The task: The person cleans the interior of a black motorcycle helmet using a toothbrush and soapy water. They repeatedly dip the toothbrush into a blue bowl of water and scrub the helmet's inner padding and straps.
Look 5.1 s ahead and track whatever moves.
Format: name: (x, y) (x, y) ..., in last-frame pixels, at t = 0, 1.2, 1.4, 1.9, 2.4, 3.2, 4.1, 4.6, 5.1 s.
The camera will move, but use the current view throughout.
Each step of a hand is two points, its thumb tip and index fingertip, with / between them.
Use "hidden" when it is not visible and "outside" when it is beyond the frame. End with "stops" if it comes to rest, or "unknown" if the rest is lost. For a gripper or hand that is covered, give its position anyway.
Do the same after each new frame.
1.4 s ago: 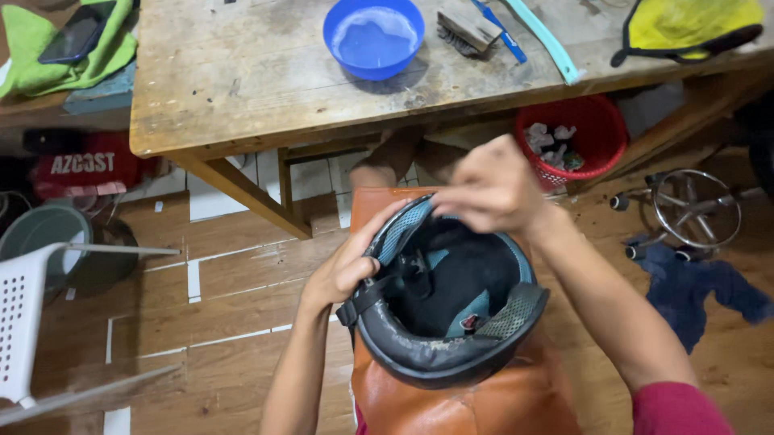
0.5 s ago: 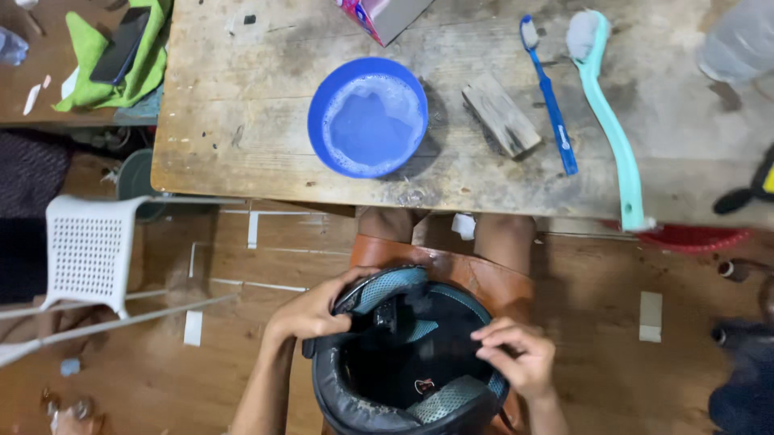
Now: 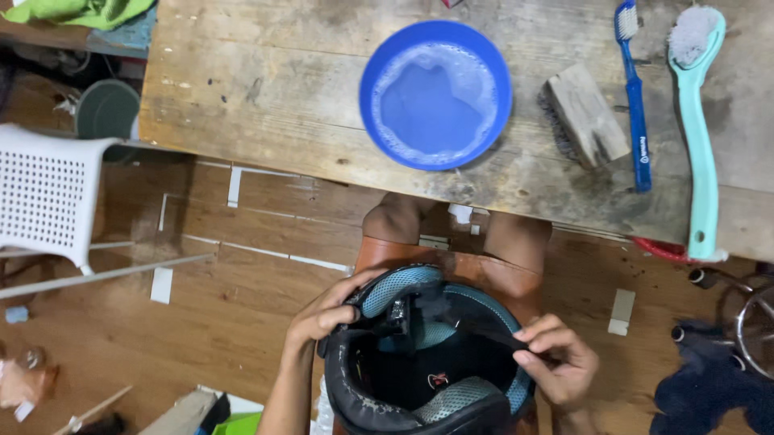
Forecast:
black motorcycle helmet: (428, 356) (415, 359) (417, 364) (418, 374) (417, 369) (423, 379) (420, 389) (420, 384) (425, 392)
black toothbrush: (515, 343) (495, 296) (455, 280) (464, 280) (461, 276) (449, 287) (431, 318) (418, 314) (420, 314)
left hand: (355, 317)/(387, 272) (352, 302)/(369, 281) (356, 307)/(366, 297) (354, 315)/(369, 301) (352, 314)/(371, 292) (354, 324)/(371, 308) (353, 332)/(372, 319) (349, 333)/(371, 311) (352, 338)/(371, 321)
right hand: (518, 356)/(535, 352) (504, 280)/(531, 295) (455, 282)/(480, 279) (459, 282)/(482, 279) (455, 276)/(478, 275) (442, 289)/(463, 288) (428, 312)/(438, 321) (419, 308)/(425, 318) (431, 306)/(446, 309)

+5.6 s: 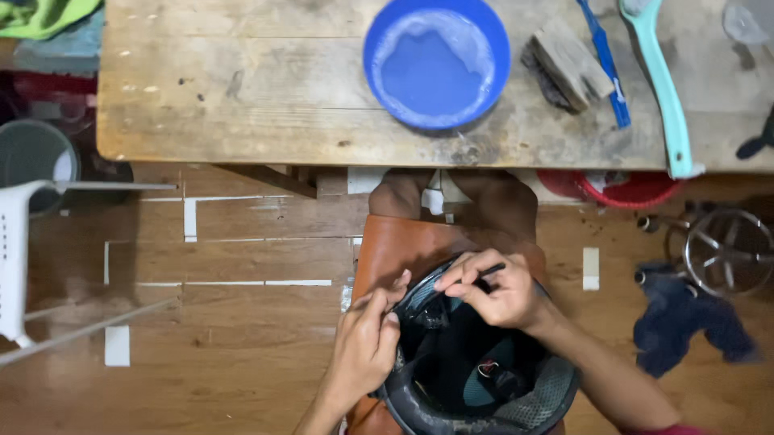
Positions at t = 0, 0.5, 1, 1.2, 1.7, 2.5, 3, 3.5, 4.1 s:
black motorcycle helmet: (478, 353) (476, 352) (475, 351) (474, 348) (472, 352) (458, 336) (462, 343) (470, 345) (470, 343)
black toothbrush: (457, 283) (444, 308) (495, 268) (491, 258) (448, 271) (530, 44) (502, 260) (455, 277) (452, 271)
left hand: (390, 318)/(407, 291) (388, 316)/(403, 299) (388, 323)/(403, 300) (387, 321)/(401, 297) (383, 322)/(395, 298) (371, 325)/(381, 287) (375, 324)/(387, 293) (382, 323)/(392, 298) (384, 324)/(394, 289)
right hand: (457, 280)/(475, 278) (441, 299)/(445, 301) (488, 274)/(506, 269) (489, 260)/(511, 260) (458, 260)/(476, 252) (538, 15)/(580, 11) (516, 258)/(545, 250) (462, 272)/(481, 264) (461, 265)/(481, 253)

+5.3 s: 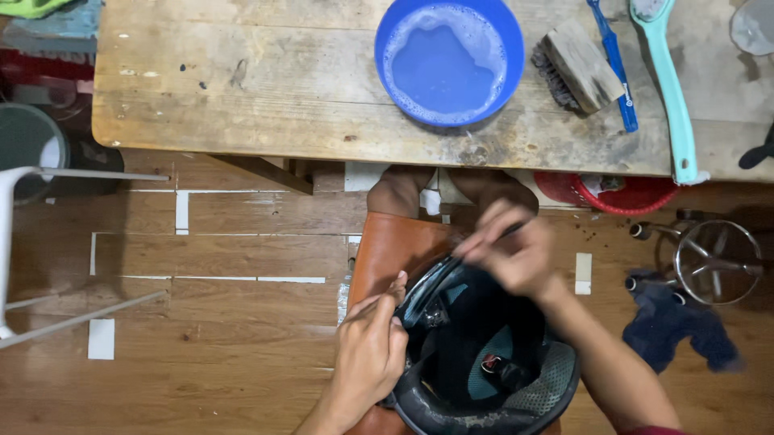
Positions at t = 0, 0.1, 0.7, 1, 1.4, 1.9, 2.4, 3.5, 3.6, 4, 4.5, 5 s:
black motorcycle helmet: (481, 348) (484, 347) (482, 347) (482, 345) (483, 341) (480, 350) (481, 343) (473, 343) (475, 339) (475, 334) (441, 325) (432, 338)
black toothbrush: (464, 256) (451, 269) (449, 273) (443, 277) (490, 232) (477, 245) (470, 248) (440, 282) (439, 270) (483, 259) (521, 41) (574, 234)
left hand: (394, 322)/(407, 288) (393, 322)/(406, 288) (391, 321)/(405, 288) (390, 319)/(406, 285) (393, 322)/(405, 292) (391, 321)/(403, 284) (389, 318)/(399, 294) (388, 317)/(395, 271) (387, 319)/(395, 269) (412, 332)/(392, 271) (356, 328)/(368, 257) (353, 302)/(392, 242)
right hand: (462, 254)/(483, 245) (458, 259)/(478, 246) (447, 263)/(452, 275) (445, 268)/(465, 258) (481, 237)/(504, 229) (460, 257)/(470, 255) (458, 260)/(465, 265) (445, 266)/(454, 265) (448, 265)/(458, 260) (496, 256)/(519, 249) (529, 15)/(560, 12) (574, 227)/(607, 234)

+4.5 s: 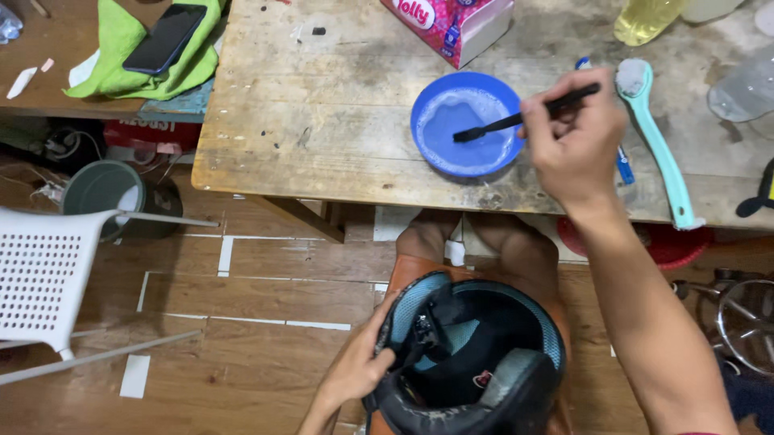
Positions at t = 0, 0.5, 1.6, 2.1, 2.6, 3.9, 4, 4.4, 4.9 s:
black motorcycle helmet: (466, 358) (457, 367) (473, 369) (478, 373) (474, 376) (470, 374) (462, 374) (447, 369) (427, 358)
black toothbrush: (525, 116) (580, 266) (480, 296) (473, 316) (490, 283) (481, 295) (551, 289) (543, 373) (600, 351)
left hand: (387, 356)/(399, 291) (385, 329)/(421, 277) (410, 331)/(445, 279) (410, 336)/(447, 284) (400, 343)/(437, 289) (396, 345)/(433, 290) (382, 345)/(421, 288) (377, 347)/(391, 300) (341, 384)/(358, 387)
right hand: (529, 98)/(552, 97) (580, 260)/(608, 266) (489, 295)/(502, 299) (470, 305)/(480, 319) (486, 285)/(497, 286) (494, 303)/(509, 299) (555, 289)/(580, 288) (569, 366)/(584, 361) (623, 344)/(663, 351)

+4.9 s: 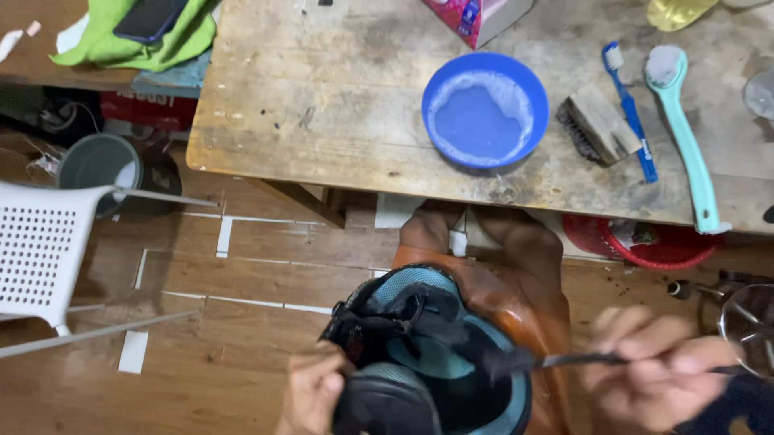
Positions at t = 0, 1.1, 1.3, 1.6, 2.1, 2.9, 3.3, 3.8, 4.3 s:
black motorcycle helmet: (426, 358) (430, 355) (434, 353) (439, 349) (444, 351) (442, 352) (442, 355) (449, 353) (452, 355)
black toothbrush: (611, 360) (508, 342) (493, 351) (494, 349) (490, 346) (501, 352) (538, 336) (502, 347) (487, 345)
left hand: (335, 383)/(353, 383) (419, 338)/(387, 345) (425, 340)/(394, 347) (429, 339)/(395, 345) (427, 346)/(398, 351) (424, 347)/(396, 352) (418, 344)/(395, 352) (425, 348)/(398, 354) (436, 343)/(400, 348)
right hand: (636, 355)/(679, 365) (528, 342)/(537, 348) (515, 355)/(526, 353) (513, 348)/(523, 348) (506, 347)/(513, 345) (516, 350)/(527, 351) (538, 337)/(553, 339) (516, 349)/(523, 350) (501, 334)/(501, 348)

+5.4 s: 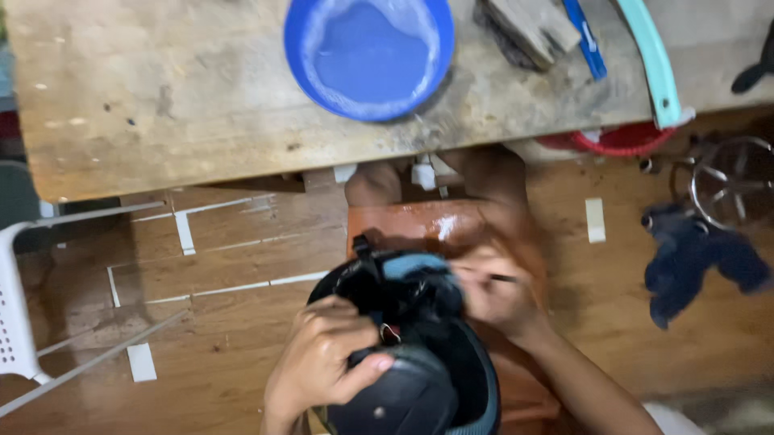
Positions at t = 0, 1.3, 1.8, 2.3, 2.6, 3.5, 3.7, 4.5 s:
black motorcycle helmet: (404, 348) (383, 355) (375, 346) (400, 334) (411, 336) (411, 338) (410, 339) (405, 343)
black toothbrush: (466, 280) (552, 242) (442, 26) (470, 274) (472, 260) (471, 264) (461, 274) (484, 264)
left hand: (395, 356)/(359, 355) (351, 369)/(332, 365) (344, 360)/(332, 359) (391, 323)/(360, 334) (405, 329)/(373, 335) (390, 341)/(359, 348) (386, 344)/(356, 351) (375, 345)/(346, 352)
right hand: (451, 270)/(455, 272) (551, 224)/(604, 241) outside (482, 269)/(496, 270) (485, 260)/(498, 263) (478, 261)/(483, 269) (465, 270)/(472, 271) (482, 258)/(498, 264)

